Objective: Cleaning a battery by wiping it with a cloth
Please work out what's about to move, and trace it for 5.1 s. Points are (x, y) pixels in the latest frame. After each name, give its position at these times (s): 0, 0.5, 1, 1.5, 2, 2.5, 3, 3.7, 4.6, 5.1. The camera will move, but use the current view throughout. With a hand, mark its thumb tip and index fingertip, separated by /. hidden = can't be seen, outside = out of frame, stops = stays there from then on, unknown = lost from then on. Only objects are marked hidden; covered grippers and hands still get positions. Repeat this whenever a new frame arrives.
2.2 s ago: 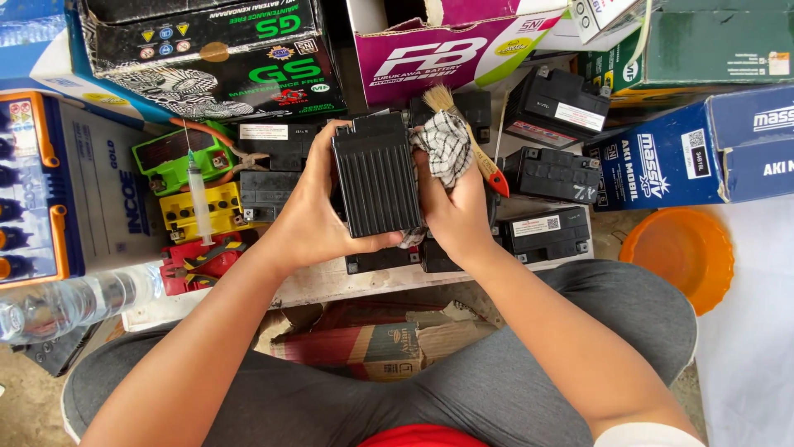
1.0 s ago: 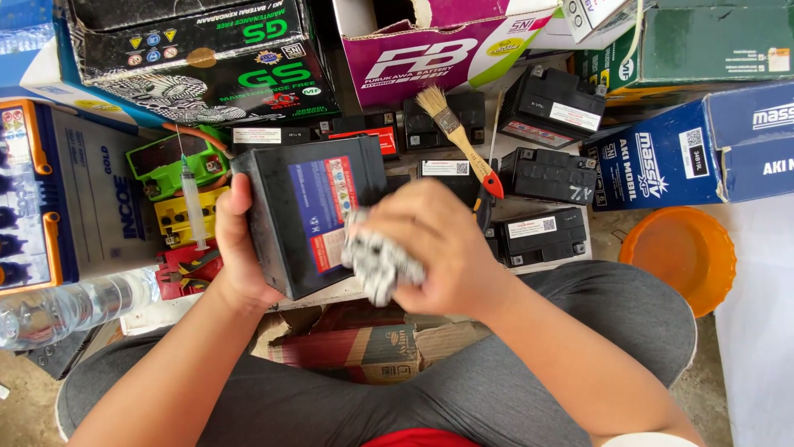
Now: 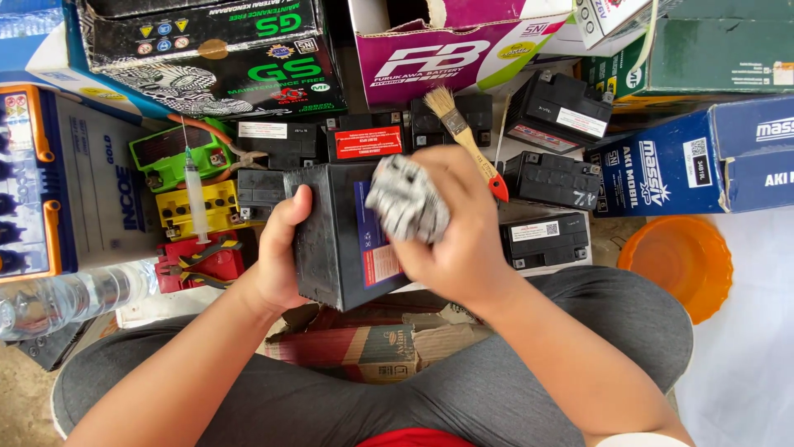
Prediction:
black battery with blue and red label: (354, 231) (354, 237) (354, 239) (347, 238) (346, 231) (360, 198) (385, 176) (366, 179) (346, 182) (348, 185)
black and white checkered cloth: (407, 201) (409, 201) (416, 219) (400, 248) (391, 263) (442, 183) (458, 153) (441, 165) (417, 160) (409, 166)
left hand: (305, 183)/(372, 194) (318, 203)/(379, 211) (331, 230)/(378, 241) (323, 225)/(375, 226) (316, 223)/(365, 226) (377, 270)/(327, 132) (408, 237)/(348, 120) (400, 248)/(332, 123) (379, 252)/(308, 136) (362, 268)/(301, 119)
right hand: (386, 205)/(395, 171) (390, 205)/(395, 176) (397, 220)/(406, 191) (379, 251)/(388, 218) (375, 265)/(378, 229) (413, 192)/(412, 156) (439, 161)/(437, 130) (415, 175)/(420, 140) (394, 167)/(402, 146) (389, 175)/(399, 151)

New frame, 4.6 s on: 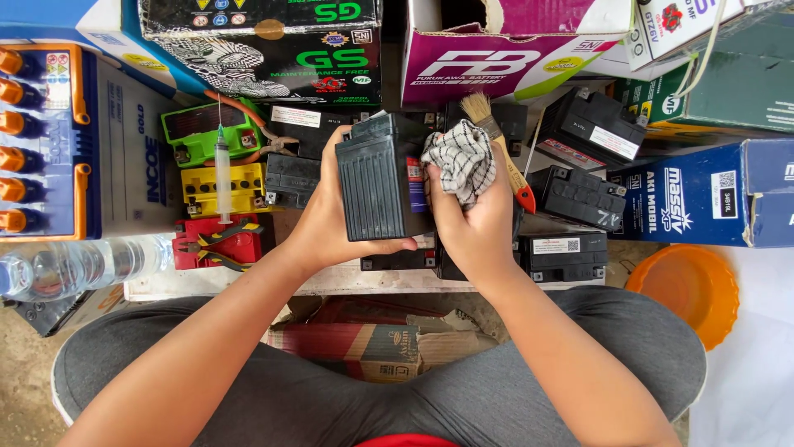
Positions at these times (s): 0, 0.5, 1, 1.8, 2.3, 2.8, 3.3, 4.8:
black battery with blue and red label: (385, 176) (389, 179) (394, 184) (399, 191) (398, 196) (404, 218) (407, 176) (394, 165)
black and white checkered cloth: (460, 161) (451, 166) (449, 162) (442, 169) (473, 175) (489, 178) (501, 159) (469, 174)
left hand: (408, 250)/(351, 127) (394, 263)/(352, 108) (385, 257)/(345, 108) (387, 259)/(351, 127) (387, 262)/(363, 135) (383, 286)/(374, 178) (372, 212)/(366, 144) (370, 193)/(354, 129)
right hand: (437, 166)/(447, 146) (431, 174)/(443, 151) (437, 171)/(448, 144) (425, 175)/(441, 150) (450, 174)/(455, 150) (450, 220)/(439, 145) (439, 188)/(466, 116) (442, 195)/(502, 155)

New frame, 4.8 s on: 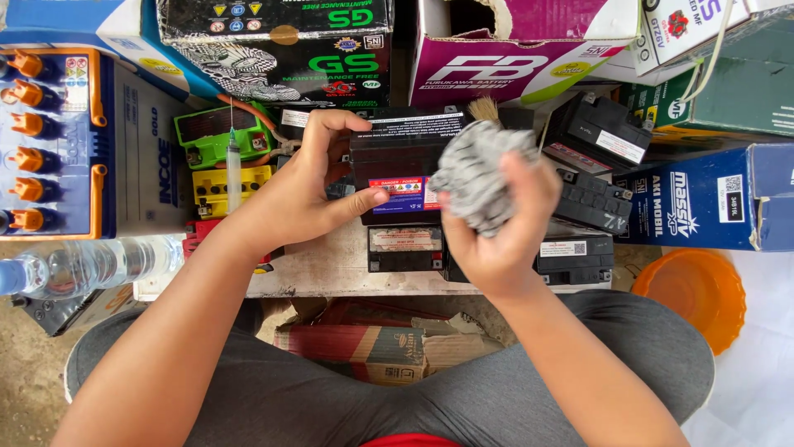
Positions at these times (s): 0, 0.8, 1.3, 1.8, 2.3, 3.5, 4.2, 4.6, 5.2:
black battery with blue and red label: (404, 168) (407, 168) (405, 166) (421, 162) (425, 162) (418, 182) (407, 194) stops
black and white checkered cloth: (479, 176) (437, 177) (435, 179) (378, 195) (436, 199) (502, 211) (466, 217) (470, 212) (470, 211)
left hand: (380, 195)/(365, 132) (381, 205)/(358, 140) (382, 207)/(358, 141) (379, 216)/(363, 166) (394, 212)/(383, 169) (404, 228)/(396, 116) (416, 235)/(425, 150) (430, 236)/(443, 147) (428, 235)/(434, 153)
right hand: (452, 197)/(512, 158) (424, 193)/(428, 175) (423, 190)/(422, 174) (370, 222)/(354, 206) (435, 213)/(418, 205) (495, 212)/(494, 187) (452, 220)/(458, 186) (460, 218)/(468, 182) (458, 214)/(463, 177)

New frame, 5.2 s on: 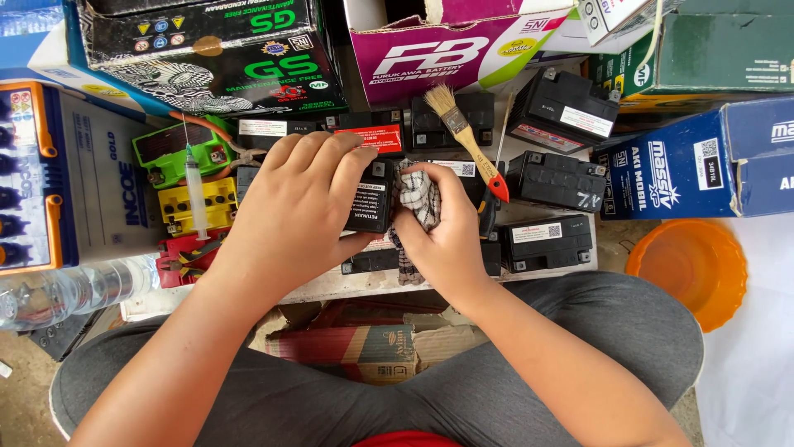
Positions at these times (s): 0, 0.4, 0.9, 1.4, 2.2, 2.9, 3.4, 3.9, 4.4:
black battery with blue and red label: (345, 199) (335, 204) (326, 202) (311, 206) (321, 208) (321, 204) (321, 203) (325, 205) (318, 206)
black and white checkered cloth: (418, 206) (410, 208) (393, 212) (341, 219) (365, 230) (377, 240) (340, 245) (319, 261) (379, 197)
left hand: (379, 235)/(368, 152) (367, 251)/(352, 158) (338, 258)/(326, 155) (276, 198)/(331, 162) (294, 179)/(338, 164) (280, 172)/(330, 160) (299, 181)/(342, 167) (300, 191)/(344, 174) (280, 176)/(330, 162)
right hand: (407, 211)/(408, 172) (396, 214)/(398, 179) (385, 232)/(381, 191) (335, 250)/(329, 202) (349, 272)/(351, 222) (365, 275)/(363, 231) (330, 283)/(325, 237) (313, 290)/(302, 255) (373, 205)/(368, 174)

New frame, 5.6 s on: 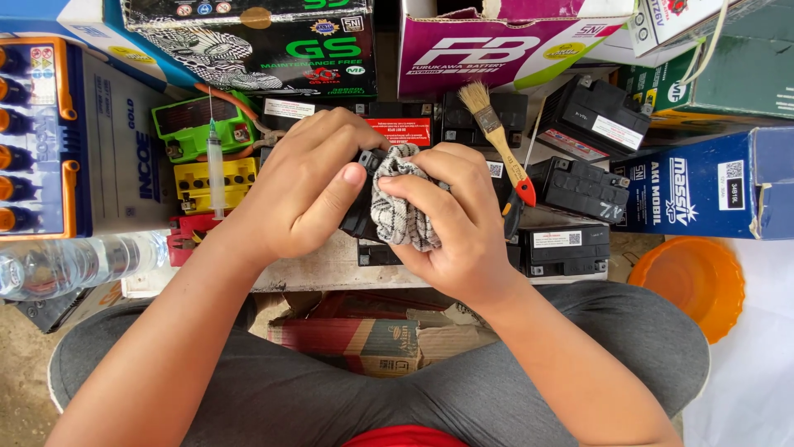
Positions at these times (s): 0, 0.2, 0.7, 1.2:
black and white checkered cloth: (402, 199) (382, 223) (404, 201) (414, 195)
right hand: (390, 215)/(391, 181) (367, 263)/(365, 211) (396, 216)/(395, 176) (402, 201)/(404, 166)

